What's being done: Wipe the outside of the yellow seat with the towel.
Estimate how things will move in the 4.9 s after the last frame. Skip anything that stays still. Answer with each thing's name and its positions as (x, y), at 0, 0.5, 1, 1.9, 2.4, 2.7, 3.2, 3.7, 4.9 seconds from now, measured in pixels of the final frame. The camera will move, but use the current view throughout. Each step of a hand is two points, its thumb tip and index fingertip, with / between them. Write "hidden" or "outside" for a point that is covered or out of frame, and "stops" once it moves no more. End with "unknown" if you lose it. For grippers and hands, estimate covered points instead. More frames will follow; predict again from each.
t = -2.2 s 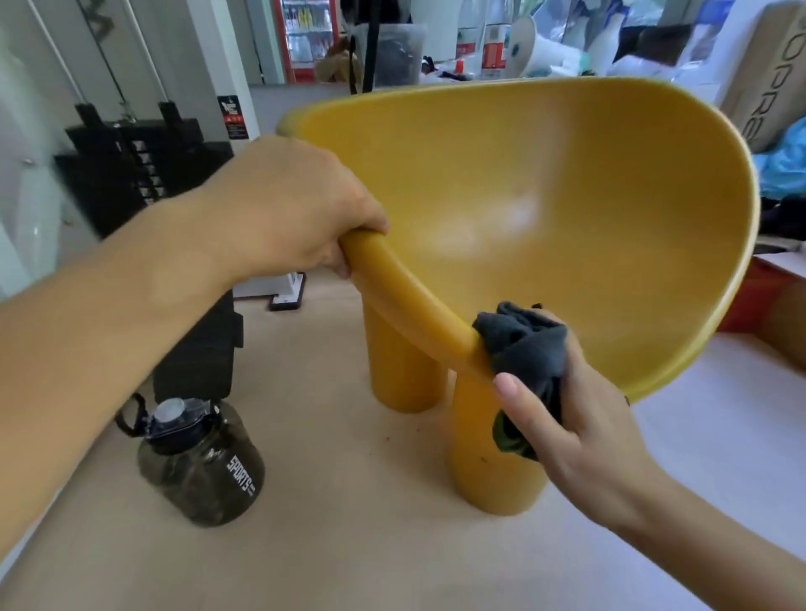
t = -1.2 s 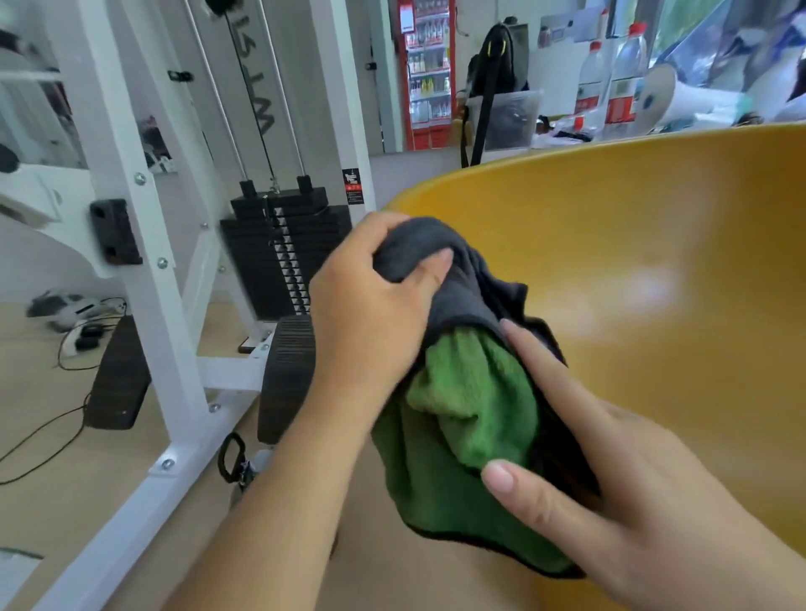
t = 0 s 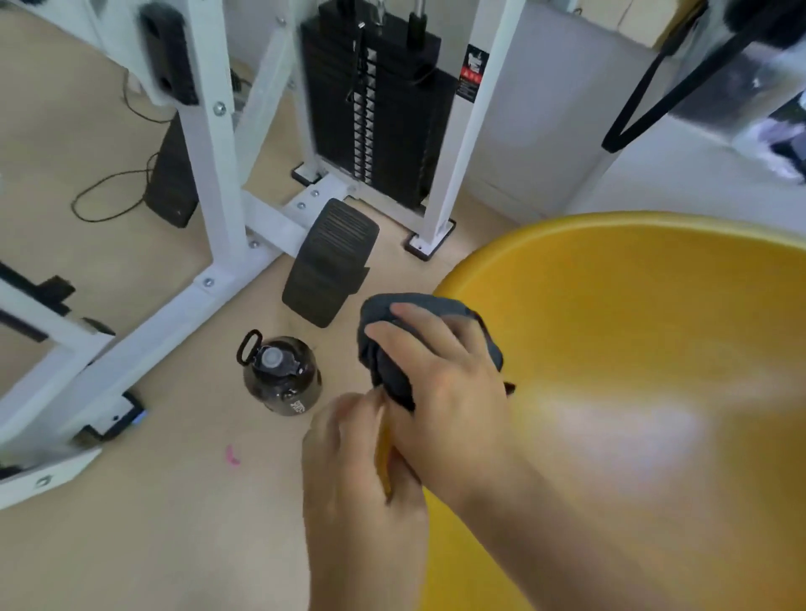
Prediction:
dark grey and green towel: (422, 338) (563, 247) (603, 233) (716, 243) outside outside outside outside outside
left hand: (390, 439)/(395, 380) (411, 434)/(403, 340) (507, 281)/(493, 241) (705, 264)/(727, 198) outside outside outside outside (589, 344)/(607, 295)
right hand: (393, 386)/(372, 334) (552, 209)/(540, 213) (609, 223)/(599, 190) (718, 222)/(713, 198) outside outside outside outside outside

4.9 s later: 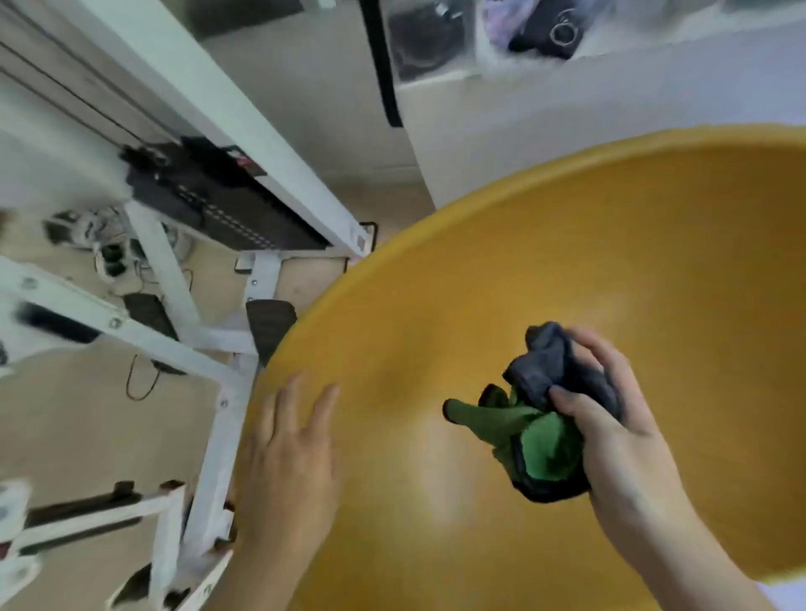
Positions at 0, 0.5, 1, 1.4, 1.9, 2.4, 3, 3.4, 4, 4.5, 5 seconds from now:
dark grey and green towel: (544, 413) (284, 523) outside outside outside outside outside outside outside outside outside
yellow plastic seat: (554, 378) (554, 378) (554, 378) (695, 499) (682, 484) (669, 485) (459, 377) (495, 370) stops
left hand: (327, 453)/(331, 398) (252, 464)/(239, 464) outside outside outside outside outside outside outside outside outside
right hand: (555, 384)/(565, 329) (291, 502)/(273, 478) outside outside outside outside outside outside outside outside outside

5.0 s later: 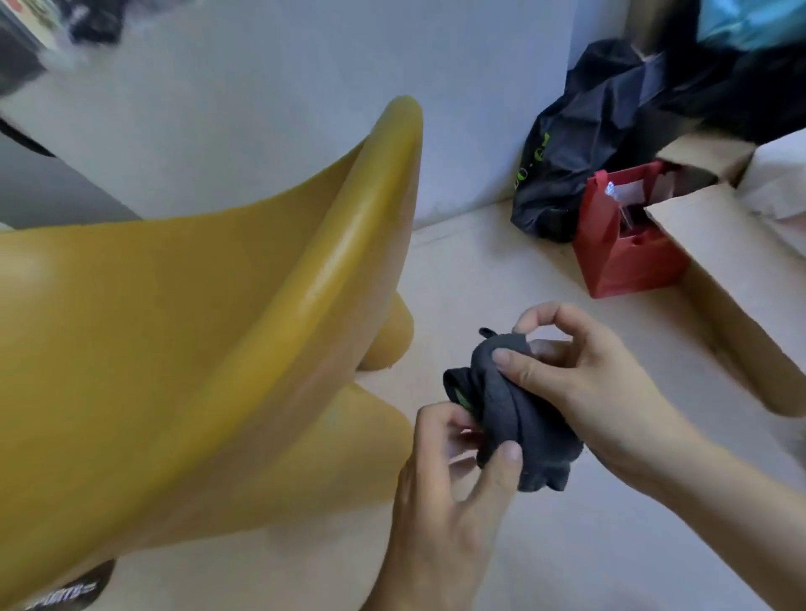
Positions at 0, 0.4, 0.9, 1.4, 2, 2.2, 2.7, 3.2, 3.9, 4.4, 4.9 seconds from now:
dark grey and green towel: (516, 413) (506, 432) (535, 342) (417, 259) (450, 216) (386, 315) (379, 335) (389, 323) (381, 362) (502, 340) (504, 476)
left hand: (518, 453)/(491, 426) (479, 352)/(489, 344) (454, 102)/(462, 127) (443, 94)/(415, 98) (425, 92)/(410, 112) (416, 90)/(400, 87) (424, 91)/(409, 96) (413, 149)/(404, 124) (424, 130)/(417, 111) (493, 328)/(462, 303) (471, 444)/(476, 423)
right hand: (494, 347)/(513, 334) (490, 384)/(469, 326) (542, 242)/(550, 228) (428, 117)/(408, 111) (437, 129)/(432, 96) (410, 198)/(400, 183) (402, 224)/(384, 211) (409, 210)/(393, 201) (395, 260)/(375, 247) (440, 259)/(421, 264) (491, 448)/(536, 423)

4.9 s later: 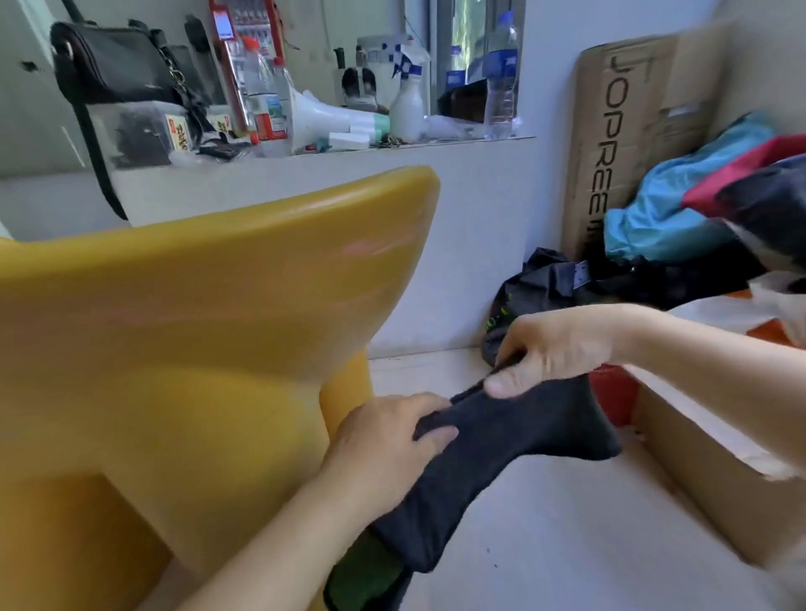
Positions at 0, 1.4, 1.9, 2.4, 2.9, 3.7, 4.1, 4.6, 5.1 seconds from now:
dark grey and green towel: (485, 454) (493, 452) (472, 459) (501, 399) (484, 288) (431, 306) (429, 278) (439, 230) (426, 290)
left hand: (454, 420)/(458, 408) (442, 394)/(467, 391) (441, 379)/(433, 370) (480, 360)/(481, 327) (486, 170)/(477, 170) (438, 162)/(439, 172) (437, 157)/(440, 168) (434, 159)/(444, 174) (418, 152)/(444, 167)
right hand: (477, 392)/(514, 399) (495, 392)/(482, 394) (442, 401)/(440, 396) (486, 348)/(472, 323) (487, 221)/(493, 201) (449, 190)/(432, 196) (441, 200)/(437, 184) (436, 200)/(442, 167) (446, 192)/(446, 170)

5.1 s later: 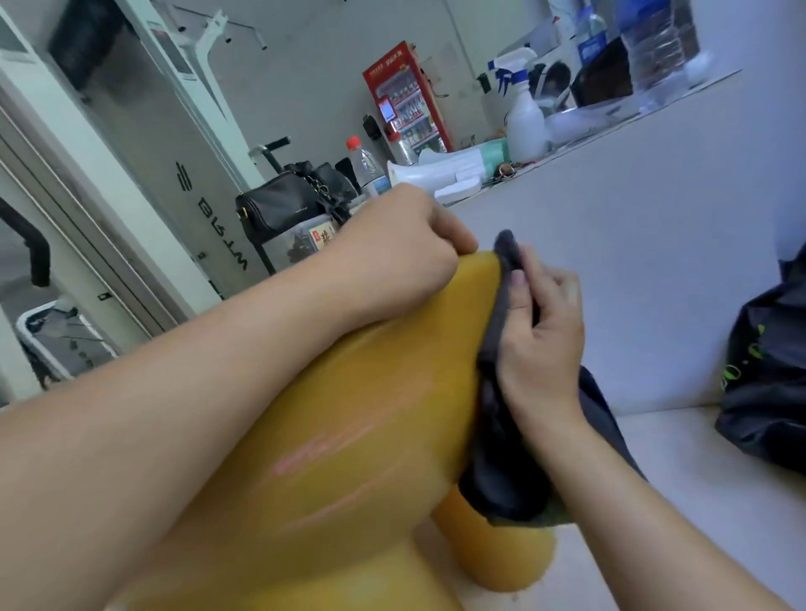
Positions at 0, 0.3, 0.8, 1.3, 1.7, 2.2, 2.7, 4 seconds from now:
dark grey and green towel: (510, 422) (479, 443) (495, 443) (455, 457) (505, 470) (507, 523) outside outside
left hand: (435, 243)/(489, 244) (446, 248)/(479, 250) (424, 269)/(456, 248) (417, 267)/(456, 268) (430, 350)/(441, 335) (506, 478)/(520, 435) (470, 589)/(499, 527) (286, 596)/(296, 580)
right hand: (516, 267)/(515, 230) (461, 297)/(470, 243) (524, 308)/(502, 293) (479, 386)/(468, 352) (520, 371)/(514, 333) (493, 436)/(479, 405) (467, 536)/(471, 463) (380, 558)/(394, 552)

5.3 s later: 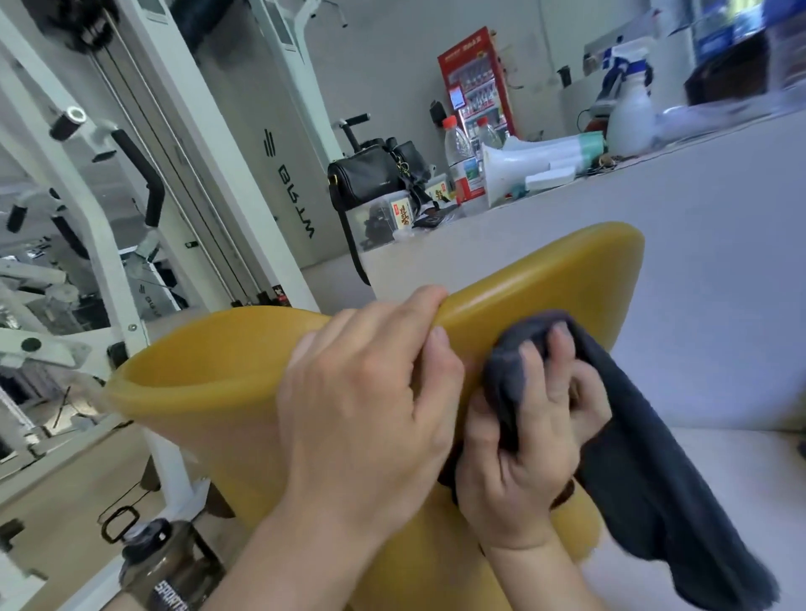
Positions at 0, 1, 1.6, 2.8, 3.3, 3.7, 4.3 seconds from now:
dark grey and green towel: (604, 441) (572, 394) (611, 418) (367, 510) outside outside (371, 601)
yellow plastic seat: (371, 416) (371, 416) (285, 450) (242, 474) (288, 452) stops
left hand: (440, 324)/(446, 291) (431, 331)/(451, 290) (317, 346)/(354, 328) (302, 375)/(345, 329) (282, 399)/(282, 356) (408, 549)/(409, 548) (316, 486)/(336, 457)
right hand: (493, 378)/(510, 328) (582, 290)/(623, 208) (561, 225)/(527, 230) (399, 387)/(341, 344) (408, 497)/(373, 472) (404, 471)/(391, 468) (372, 462)/(362, 441)

